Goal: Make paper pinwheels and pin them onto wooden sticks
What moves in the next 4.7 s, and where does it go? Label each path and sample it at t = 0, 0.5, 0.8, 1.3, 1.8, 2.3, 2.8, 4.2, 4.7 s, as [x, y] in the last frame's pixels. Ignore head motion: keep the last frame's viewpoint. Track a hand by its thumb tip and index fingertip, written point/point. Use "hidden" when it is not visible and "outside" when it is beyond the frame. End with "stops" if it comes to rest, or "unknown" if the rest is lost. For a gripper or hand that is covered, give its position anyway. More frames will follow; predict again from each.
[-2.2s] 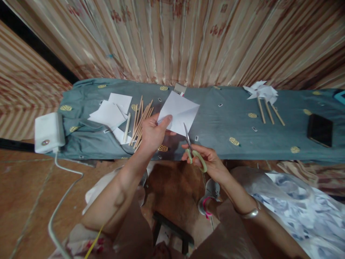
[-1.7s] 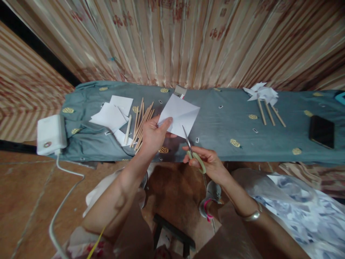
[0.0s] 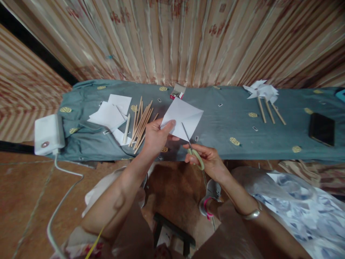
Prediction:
white paper square: [182, 119] [182, 119] [182, 119] [178, 115] [181, 125] [192, 138] [195, 142] [187, 120] [181, 115]
green-handled scissors: [191, 147] [191, 147] [191, 147] [190, 149] [222, 132] [222, 127] [216, 131] [209, 133] [195, 151]
left hand: [179, 120]/[175, 124] [180, 121]/[176, 124] [180, 121]/[176, 124] [175, 118]/[172, 120] [177, 127]/[174, 128] [186, 139]/[184, 142] [192, 142]/[186, 142] [194, 130]/[187, 124] [187, 125]/[181, 121]
right hand: [187, 158]/[182, 149] [187, 157]/[183, 149] [186, 158]/[183, 149] [188, 160]/[182, 152] [213, 143]/[212, 133] [209, 139]/[215, 128] [205, 142]/[208, 133] [200, 138]/[200, 135] [191, 162]/[186, 156]

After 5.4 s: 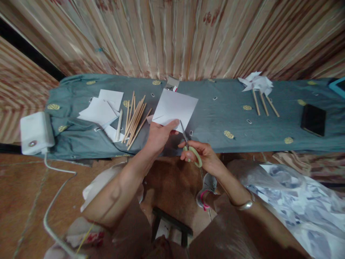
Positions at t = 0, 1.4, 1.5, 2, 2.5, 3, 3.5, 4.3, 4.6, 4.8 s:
white paper square: [175, 111] [174, 111] [174, 111] [178, 113] [179, 114] [179, 114] [178, 114] [172, 109] [177, 116] [193, 134]
green-handled scissors: [188, 144] [187, 145] [187, 145] [188, 144] [189, 143] [188, 143] [188, 143] [188, 149] [210, 134] [222, 125]
left hand: [180, 121]/[176, 117] [180, 121]/[176, 117] [181, 122]/[176, 119] [183, 125]/[178, 123] [184, 126]/[179, 122] [184, 126]/[178, 122] [184, 126]/[179, 122] [175, 113]/[171, 106] [179, 120]/[176, 115] [193, 138]/[190, 132]
right hand: [184, 154]/[180, 150] [182, 155]/[179, 149] [183, 154]/[180, 149] [182, 154]/[181, 148] [181, 154]/[181, 147] [182, 154]/[182, 148] [181, 153]/[182, 147] [182, 161]/[182, 155] [206, 139]/[200, 138] [213, 130]/[211, 125]

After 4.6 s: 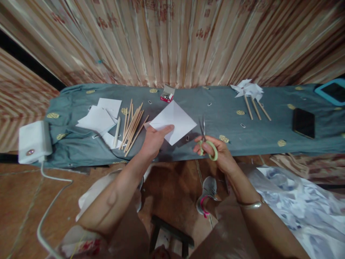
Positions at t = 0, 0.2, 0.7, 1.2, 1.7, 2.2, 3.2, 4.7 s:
white paper square: [173, 122] [188, 139] [198, 141] [205, 130] [196, 128] [172, 114] [174, 117] [175, 118]
green-handled scissors: [204, 140] [216, 130] [221, 126] [230, 122] [219, 123] [198, 135] [189, 147] [189, 147]
left hand: [174, 127]/[172, 122] [188, 143]/[186, 137] [192, 148]/[189, 150] [188, 140]/[186, 143] [195, 135]/[191, 139] [165, 116]/[171, 114] [168, 117]/[172, 116] [169, 119]/[174, 117]
right hand: [200, 144]/[196, 143] [207, 136]/[206, 131] [206, 133]/[213, 127] [216, 125]/[222, 122] [205, 122]/[210, 123] [194, 138]/[188, 139] [186, 158]/[184, 154] [184, 159]/[184, 153]

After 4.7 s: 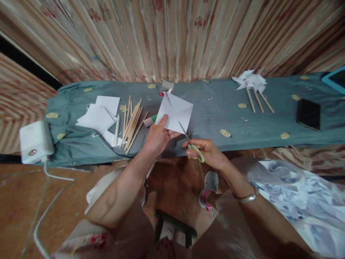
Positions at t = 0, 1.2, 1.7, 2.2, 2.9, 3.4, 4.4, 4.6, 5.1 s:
white paper square: [175, 113] [177, 115] [178, 116] [178, 116] [178, 116] [178, 116] [172, 111] [177, 115] [190, 132]
green-handled scissors: [189, 142] [190, 142] [190, 142] [190, 141] [189, 141] [189, 141] [203, 142] [214, 130] [217, 123]
left hand: [168, 114]/[173, 113] [169, 118]/[176, 117] [171, 117]/[175, 118] [170, 118]/[175, 118] [171, 118]/[175, 117] [170, 118]/[176, 117] [165, 112]/[168, 110] [171, 116]/[173, 114] [184, 128]/[184, 130]
right hand: [184, 154]/[184, 149] [183, 152]/[184, 148] [183, 152]/[184, 148] [182, 153]/[184, 148] [182, 154]/[184, 148] [182, 154]/[185, 148] [198, 152]/[197, 150] [208, 135]/[206, 136] [206, 130]/[207, 126]

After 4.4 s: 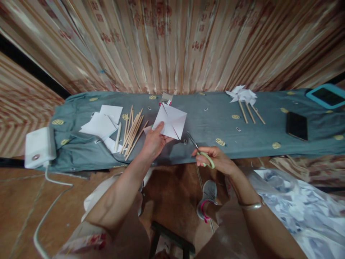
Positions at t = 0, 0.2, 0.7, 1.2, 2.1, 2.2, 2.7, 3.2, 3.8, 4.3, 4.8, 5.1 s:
white paper square: [170, 121] [175, 125] [186, 141] [182, 138] [168, 122] [167, 121] [173, 122] [173, 123] [173, 123] [172, 123] [175, 125] [175, 125]
green-handled scissors: [198, 150] [209, 139] [212, 133] [203, 136] [190, 143] [187, 149] [184, 151] stops
left hand: [164, 122]/[167, 120] [169, 125]/[171, 123] [181, 137]/[182, 139] [173, 123]/[183, 128] [164, 124]/[169, 122] [163, 124]/[169, 123] [168, 127]/[173, 125] [169, 128]/[173, 126] [168, 128]/[173, 127] [168, 127]/[173, 126] [171, 129]/[176, 129] [171, 129]/[176, 128]
right hand: [194, 160]/[194, 158] [203, 144]/[202, 145] [201, 140]/[203, 135] [192, 144]/[197, 138] [185, 145]/[183, 148] [182, 154]/[180, 153] [179, 159]/[180, 158] [178, 160]/[180, 158] [178, 160]/[180, 158] stops

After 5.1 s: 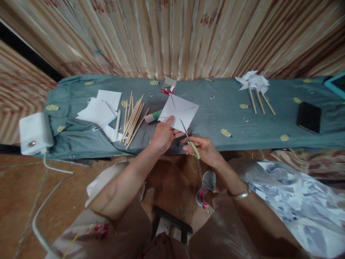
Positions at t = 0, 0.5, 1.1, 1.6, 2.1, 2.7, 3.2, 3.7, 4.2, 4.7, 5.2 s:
white paper square: [178, 113] [179, 113] [179, 115] [180, 114] [178, 109] [195, 114] [198, 109] [194, 105] stops
green-handled scissors: [189, 140] [189, 139] [189, 140] [190, 141] [206, 137] [217, 117] [219, 116] stops
green and white glue stick: [157, 114] [157, 114] [157, 114] [157, 114] [157, 114] [157, 114] [157, 114] [161, 114] [160, 115] [189, 123] [202, 118]
white glue stick cap: [149, 118] [149, 118] [149, 118] [149, 118] [149, 118] [149, 118] [149, 118] [150, 117] [150, 119] [177, 129] [161, 121]
left hand: [175, 117]/[180, 116] [174, 117]/[180, 116] [175, 118]/[181, 117] [177, 117]/[181, 117] [171, 115]/[174, 114] [189, 128]/[196, 131] [188, 136]/[194, 133] [159, 119]/[161, 110] [155, 119]/[156, 113] [184, 122]/[183, 127] [167, 121]/[168, 115]
right hand: [181, 149]/[183, 145] [182, 149]/[184, 145] [182, 148]/[184, 145] [182, 150]/[183, 146] [198, 145]/[203, 141] [216, 126]/[220, 122] [217, 121]/[217, 124] [191, 127]/[187, 123] [193, 125]/[188, 120] [186, 123]/[182, 124] [203, 111]/[198, 117]

